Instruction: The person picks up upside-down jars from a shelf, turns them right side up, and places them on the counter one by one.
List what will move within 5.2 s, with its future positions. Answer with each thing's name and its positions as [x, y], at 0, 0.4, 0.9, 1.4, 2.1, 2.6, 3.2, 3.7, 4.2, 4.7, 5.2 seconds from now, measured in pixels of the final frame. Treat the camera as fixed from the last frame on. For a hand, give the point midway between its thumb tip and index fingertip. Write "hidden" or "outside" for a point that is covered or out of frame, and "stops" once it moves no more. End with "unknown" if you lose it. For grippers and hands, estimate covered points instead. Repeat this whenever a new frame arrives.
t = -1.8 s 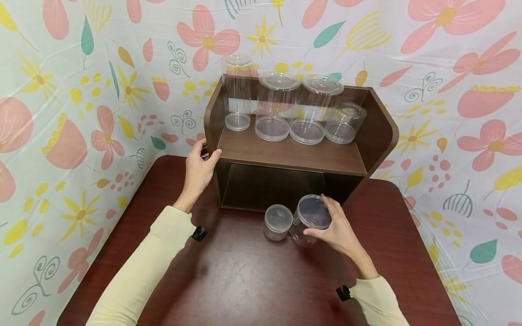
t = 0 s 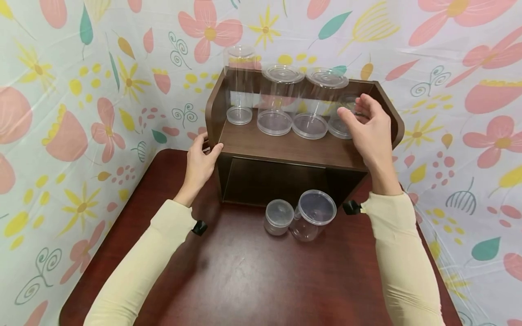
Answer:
tall clear plastic jar with lid: [318, 104] [318, 104] [318, 103] [318, 104] [322, 105] [334, 106] [350, 124] [361, 143] [366, 161] [354, 177] [337, 186]
right hand: [359, 100] [349, 81] [331, 84] [327, 83] [337, 85] [355, 81] [393, 100] [413, 122] [414, 143] [399, 166] [381, 175]

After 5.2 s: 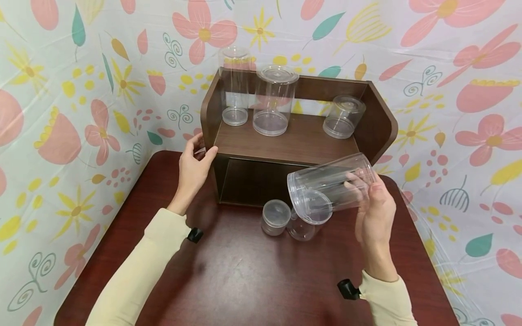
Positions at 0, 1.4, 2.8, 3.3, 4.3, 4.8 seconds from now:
tall clear plastic jar with lid: [332, 186] [298, 197] [278, 196] [264, 191] [238, 186] [236, 188]
left hand: [218, 141] [260, 199] [265, 200] [248, 188] [230, 177] [233, 178]
right hand: [375, 174] [342, 186] [322, 191] [352, 181] [374, 156] [374, 159]

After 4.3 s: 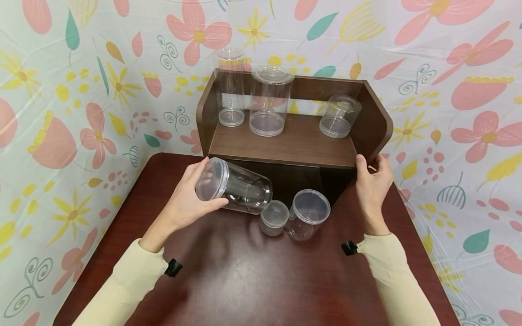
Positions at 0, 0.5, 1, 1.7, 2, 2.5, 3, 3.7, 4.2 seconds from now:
tall clear plastic jar with lid: [235, 187] [233, 189] [236, 196] [241, 205] [243, 207] stops
left hand: [226, 178] [230, 179] [237, 187] [247, 195] [251, 196] [256, 197] [258, 198] [259, 201] [262, 180]

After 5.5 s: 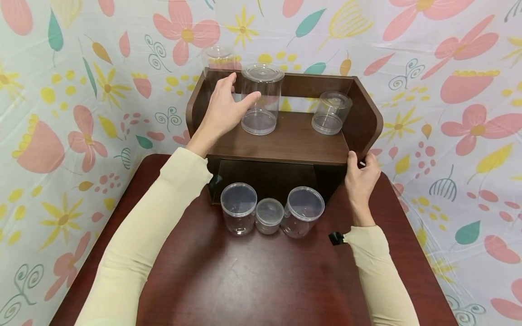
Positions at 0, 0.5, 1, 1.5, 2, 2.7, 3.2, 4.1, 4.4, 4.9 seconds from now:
tall clear plastic jar with lid: [262, 101] [262, 101] [262, 101] [262, 100] [265, 102] [261, 118] [254, 132] [242, 161] [245, 169] [254, 175]
left hand: [255, 82] [263, 77] [266, 70] [267, 66] [272, 70] [258, 85] [242, 102] [215, 133] [218, 142] [227, 152]

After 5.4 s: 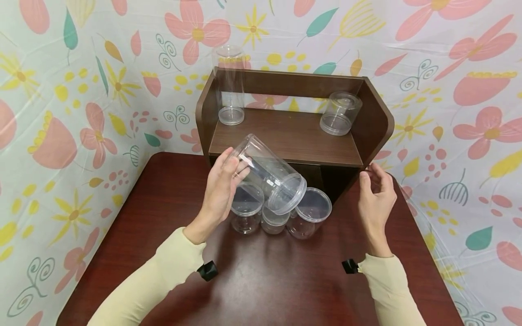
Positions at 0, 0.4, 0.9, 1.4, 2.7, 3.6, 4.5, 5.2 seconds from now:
tall clear plastic jar with lid: [269, 175] [280, 176] [289, 181] [295, 184] [306, 188] [332, 187] [373, 186] [393, 186]
left hand: [243, 153] [252, 156] [261, 160] [268, 163] [274, 172] [235, 164] [206, 143] [216, 138]
right hand: [376, 168] [361, 178] [334, 193] [323, 201] [332, 199] [366, 191] [418, 182] [436, 179]

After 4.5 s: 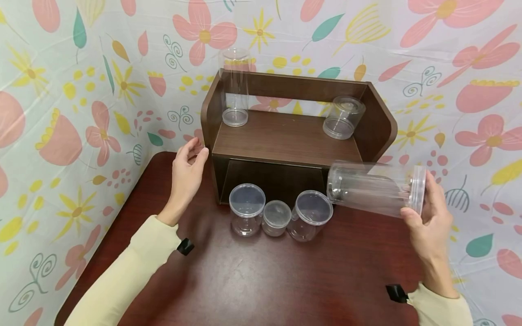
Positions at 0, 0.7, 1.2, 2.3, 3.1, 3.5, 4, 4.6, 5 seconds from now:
tall clear plastic jar with lid: [376, 189] [396, 190] [391, 193] [357, 212] [343, 220] stops
left hand: [210, 144] [220, 138] stops
right hand: [420, 187] [439, 184] [424, 188] [377, 205] [362, 213] [358, 216] [357, 216] [365, 203] [376, 182]

